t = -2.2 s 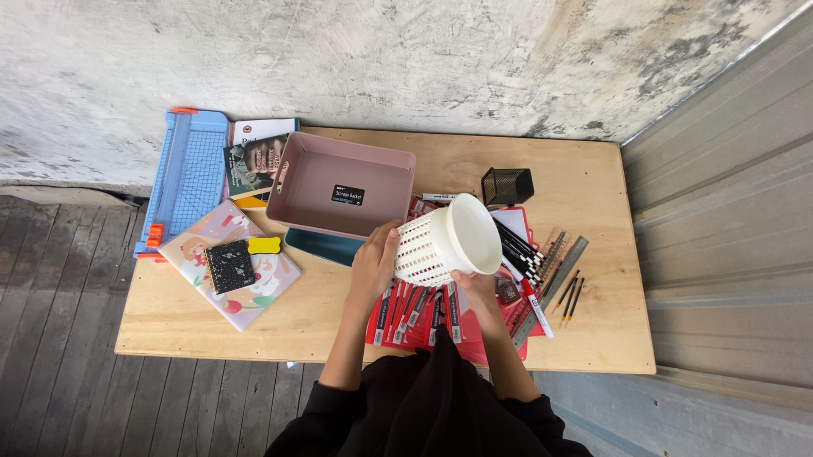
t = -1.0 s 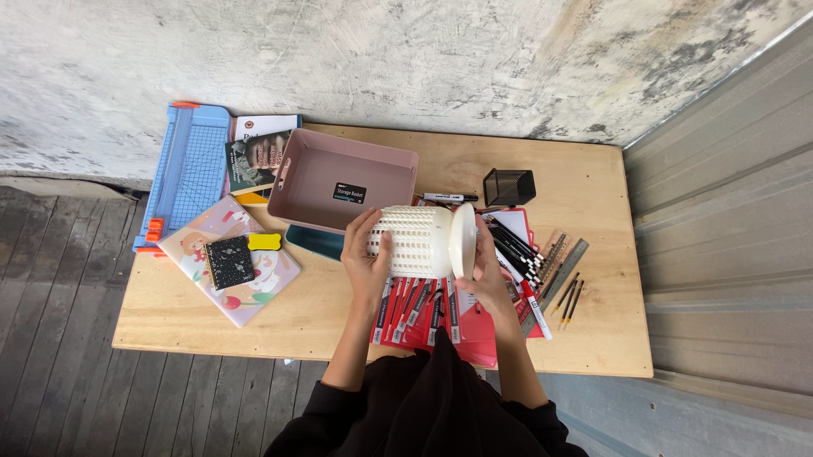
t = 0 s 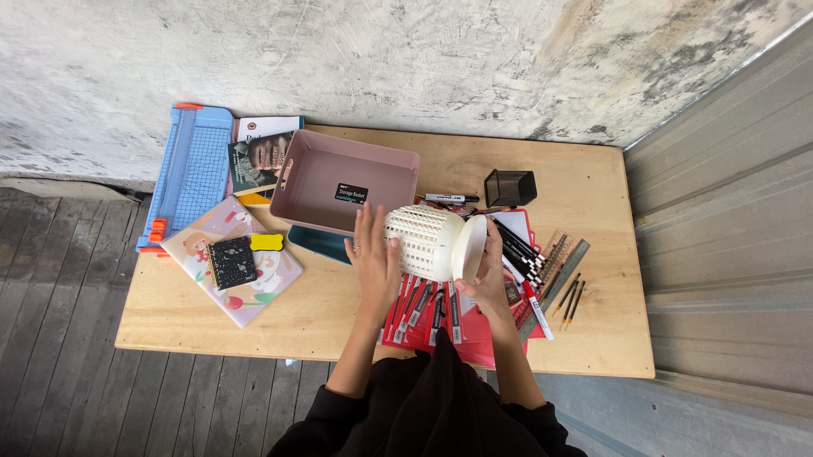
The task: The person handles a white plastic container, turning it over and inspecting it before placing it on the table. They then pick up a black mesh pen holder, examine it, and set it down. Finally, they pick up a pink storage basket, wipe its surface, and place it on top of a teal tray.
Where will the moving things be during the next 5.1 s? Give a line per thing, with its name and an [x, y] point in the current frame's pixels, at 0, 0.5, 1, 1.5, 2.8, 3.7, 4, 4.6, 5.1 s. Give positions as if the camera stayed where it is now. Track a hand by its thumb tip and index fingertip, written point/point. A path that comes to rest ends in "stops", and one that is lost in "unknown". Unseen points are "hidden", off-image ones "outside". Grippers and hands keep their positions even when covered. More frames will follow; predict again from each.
white perforated plastic container: [434, 244] [437, 249] [443, 233] [437, 220] [432, 236] [423, 237] [434, 235] [418, 235] [417, 245]
left hand: [395, 238]/[378, 207] [396, 248]/[397, 238] [432, 272]/[422, 268] [437, 275]/[424, 279] [424, 263]/[406, 225] [423, 270]/[395, 226] [417, 270]/[407, 231] [409, 260]/[416, 236] [392, 272]/[414, 241]
right hand: [456, 280]/[486, 220] [481, 285]/[492, 218] [466, 255]/[483, 207] [434, 273]/[438, 226] [475, 238]/[485, 201] [443, 248]/[452, 207] [475, 245]/[469, 209] [428, 284]/[430, 240] [474, 259]/[461, 231]

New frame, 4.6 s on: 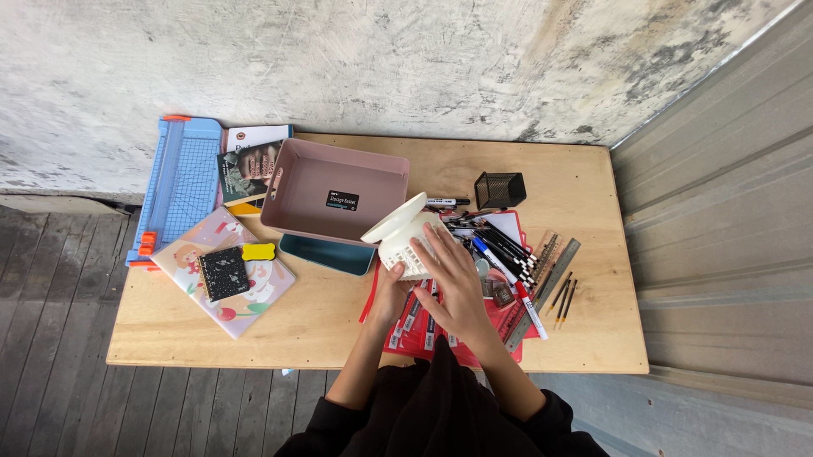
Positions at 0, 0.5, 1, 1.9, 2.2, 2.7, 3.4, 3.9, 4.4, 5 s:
white perforated plastic container: [406, 237] [406, 248] [398, 250] [481, 240] [476, 212] [464, 162] [454, 157] stops
pink storage basket: [335, 192] [335, 192] [335, 192] [335, 192] [335, 192] [337, 187] [311, 201] [314, 195] [323, 192] [323, 192]
left hand: [399, 263]/[406, 239] [383, 275]/[405, 244] [363, 268]/[393, 239] [467, 234]/[459, 205] [460, 199]/[452, 189] [423, 244]/[407, 191] [380, 243]/[376, 230] [402, 221]/[392, 197] [419, 199]/[422, 193] [426, 194]/[426, 194]
right hand: [417, 285]/[417, 241] [461, 259]/[449, 232] [409, 295]/[423, 237] [502, 216]/[504, 207] [501, 188]/[508, 171] [489, 155]/[490, 149] [474, 148]/[474, 143] [473, 155]/[485, 139] [457, 206]/[456, 191] [452, 203]/[456, 198]

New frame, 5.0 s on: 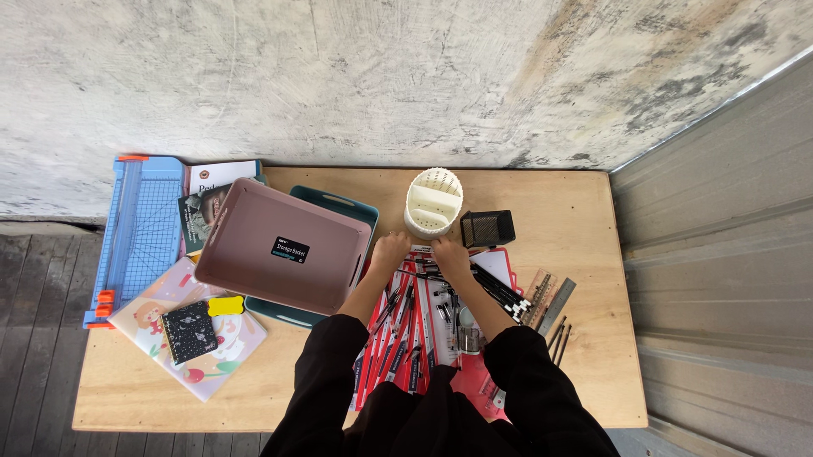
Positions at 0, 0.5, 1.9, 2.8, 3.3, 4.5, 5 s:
black mesh pen holder: [488, 228] [488, 228] [489, 236] [517, 306] [460, 340] [348, 345] [350, 340]
white marker with black cap: [426, 249] [445, 259] [439, 329] stops
left hand: [402, 243]/[402, 242] [390, 283]/[385, 275] [394, 250]/[395, 245] [419, 340]/[409, 335] [432, 346]/[420, 303] [316, 338]/[349, 326] [327, 344]/[345, 314]
right hand: [431, 253]/[434, 247] [449, 270]/[456, 264] [488, 253]/[467, 221] [523, 314]/[556, 298] [479, 341]/[485, 309] [317, 428]/[324, 370] [333, 410]/[360, 343]

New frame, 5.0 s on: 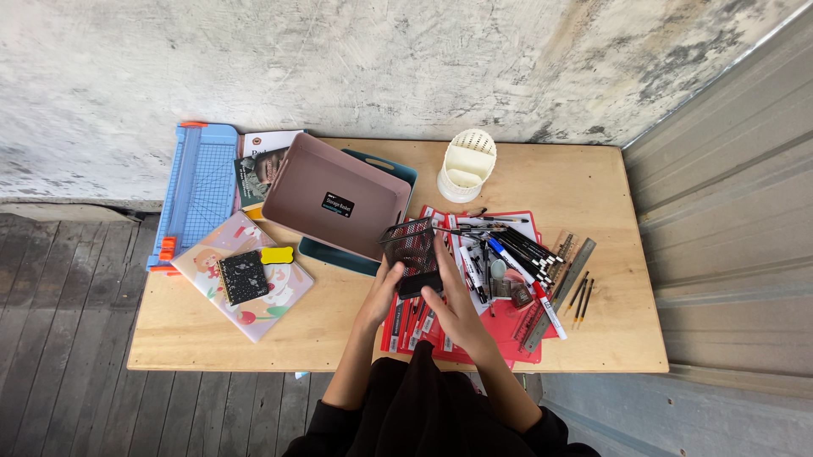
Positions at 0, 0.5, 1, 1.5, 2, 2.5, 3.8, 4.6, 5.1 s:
black mesh pen holder: [414, 258] [416, 252] [398, 252] [382, 258] [403, 253] [417, 243] [430, 248] stops
left hand: [396, 259]/[404, 241] [386, 247]/[414, 241] [365, 248]/[393, 235] [352, 258]/[378, 243] [372, 247]/[401, 235] [388, 238]/[420, 228] [408, 254]/[416, 233] [392, 245]/[418, 236] [396, 244]/[417, 229]
right hand: [423, 288]/[440, 238] [442, 273]/[458, 222] [420, 273]/[425, 225] [379, 315]/[370, 264] [413, 319]/[403, 259] [439, 284]/[460, 227] [421, 282]/[425, 240] [426, 287]/[437, 233] [434, 305]/[434, 238]

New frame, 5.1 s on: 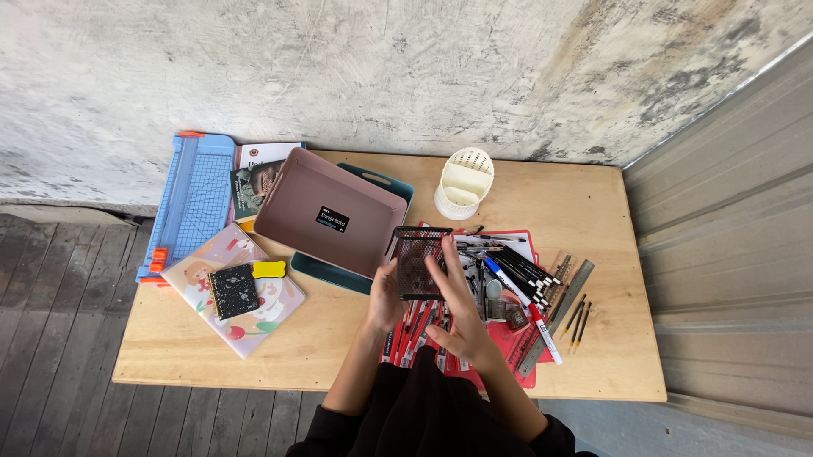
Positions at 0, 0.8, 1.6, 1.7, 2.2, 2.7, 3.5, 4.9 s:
black mesh pen holder: [422, 263] [419, 267] [418, 266] [414, 264] [425, 270] [418, 268] [449, 266] [437, 288]
left hand: [393, 259]/[415, 244] [388, 258]/[414, 252] [377, 271]/[424, 269] [373, 270]/[423, 269] [388, 277]/[417, 262] [382, 275]/[411, 259] [453, 308]/[434, 254] [415, 293]/[400, 252]
right hand: [427, 326]/[430, 257] [414, 350]/[404, 290] [431, 310]/[449, 249] [440, 303]/[461, 246] [452, 306]/[464, 252] [447, 299]/[467, 246] [448, 293]/[475, 259] [442, 326]/[464, 267]

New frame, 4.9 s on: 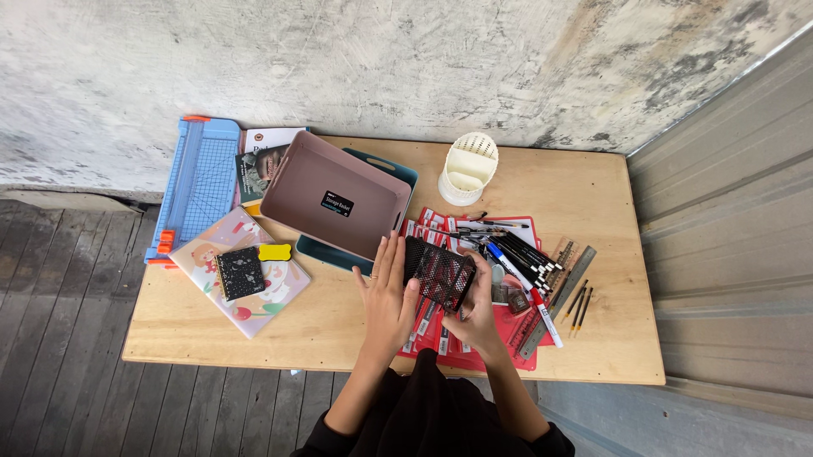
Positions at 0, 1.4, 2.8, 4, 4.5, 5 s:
black mesh pen holder: [440, 273] [445, 255] [449, 261] [447, 261] [446, 261] [441, 254]
left hand: [418, 278]/[403, 238] [462, 304]/[458, 249] [437, 281]/[441, 242] [438, 262]/[415, 222] [432, 263]/[419, 229] [437, 274]/[424, 235]
right hand: [444, 312]/[467, 253] [443, 295]/[479, 237] [445, 277]/[485, 230] [434, 284]/[468, 237] [430, 284]/[477, 231] [442, 288]/[485, 232]

